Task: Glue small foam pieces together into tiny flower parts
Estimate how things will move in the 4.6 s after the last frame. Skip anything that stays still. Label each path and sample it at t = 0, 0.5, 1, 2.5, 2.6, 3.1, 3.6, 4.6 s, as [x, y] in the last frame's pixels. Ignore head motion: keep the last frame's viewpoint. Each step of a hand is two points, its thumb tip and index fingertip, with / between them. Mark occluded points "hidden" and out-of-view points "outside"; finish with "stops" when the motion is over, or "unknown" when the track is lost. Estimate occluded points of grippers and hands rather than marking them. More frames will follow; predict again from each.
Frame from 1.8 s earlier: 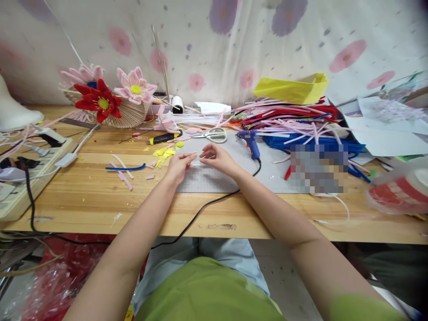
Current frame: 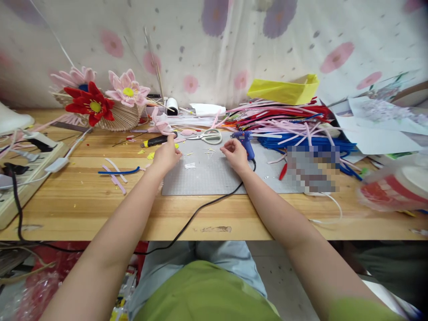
right hand: [221, 148]/[225, 146] [220, 150]/[223, 148] [220, 148]/[219, 151] [195, 169]/[191, 161] [195, 169]/[191, 161] [195, 169]/[192, 162] [192, 166]/[189, 156] [223, 136]/[230, 132]

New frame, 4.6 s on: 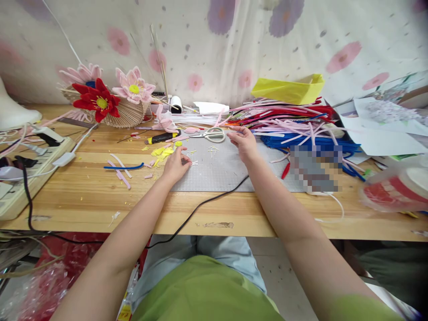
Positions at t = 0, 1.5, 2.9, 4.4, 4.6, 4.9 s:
blue hot glue gun: [247, 139] [247, 139] [247, 139] [247, 139] [246, 138] [239, 135]
left hand: [189, 163]/[188, 149] [158, 156]/[153, 144] [194, 151]/[193, 152] [189, 156]/[189, 157] stops
right hand: [227, 134]/[234, 130] [219, 151]/[223, 146] [186, 155]/[198, 151] [247, 148]/[258, 149] [239, 144]/[247, 144] [233, 142]/[235, 143]

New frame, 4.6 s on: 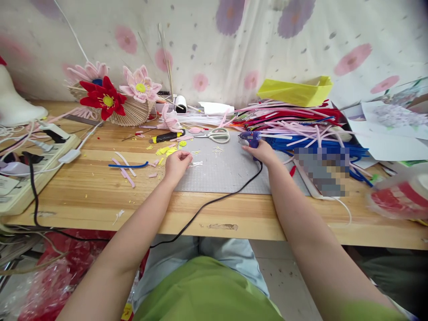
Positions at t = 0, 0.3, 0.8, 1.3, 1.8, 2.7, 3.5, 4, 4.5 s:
blue hot glue gun: [252, 139] [245, 136] [218, 154] [217, 155] [216, 156] [217, 156] [241, 140] [252, 140] [253, 142]
tiny pale flower stem piece: [192, 154] [191, 154] [192, 155] [191, 156] [192, 156] [192, 156] [194, 154] [178, 146] [178, 147]
left hand: [192, 155]/[192, 156] [191, 157]/[191, 157] [192, 157]/[191, 158] [192, 158]/[192, 158] [192, 157]/[192, 158] [193, 157]/[192, 159] [199, 153]/[195, 155] [179, 147]/[177, 147] [180, 148]/[178, 148]
right hand: [244, 145]/[252, 146] [239, 143]/[240, 144] [210, 161]/[211, 159] [209, 162]/[208, 159] [209, 162]/[208, 159] [210, 162]/[209, 159] [231, 145]/[234, 150] [244, 149]/[253, 148] [206, 153]/[205, 151]

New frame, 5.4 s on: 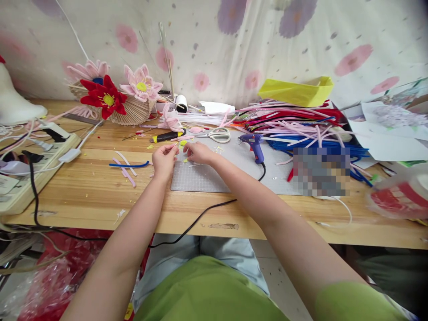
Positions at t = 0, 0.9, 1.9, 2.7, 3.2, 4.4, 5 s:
small yellow foam piece: [186, 160] [187, 158] [200, 155] [200, 151] stops
tiny pale flower stem piece: [177, 146] [176, 145] [192, 155] [196, 154] [196, 153] [197, 155] hidden
left hand: [178, 145]/[176, 146] [177, 144]/[175, 146] [193, 151]/[191, 153] [201, 154]/[199, 156] [199, 154]/[198, 155] [202, 156]/[198, 157] [191, 146]/[186, 144]
right hand: [190, 158]/[184, 153] [190, 157]/[185, 154] [204, 155]/[202, 149] [201, 153]/[206, 151] stops

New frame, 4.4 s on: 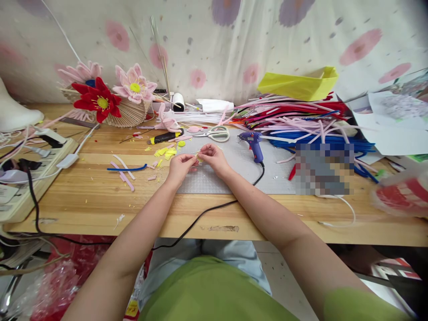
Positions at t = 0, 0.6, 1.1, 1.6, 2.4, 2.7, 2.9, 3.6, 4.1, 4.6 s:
left hand: [200, 158]/[196, 158] [188, 147]/[184, 145] [197, 156]/[188, 145] [198, 157]/[190, 146] [196, 159]/[190, 146] [198, 158]/[189, 147] [199, 160]/[190, 147] [197, 158]/[191, 150] stops

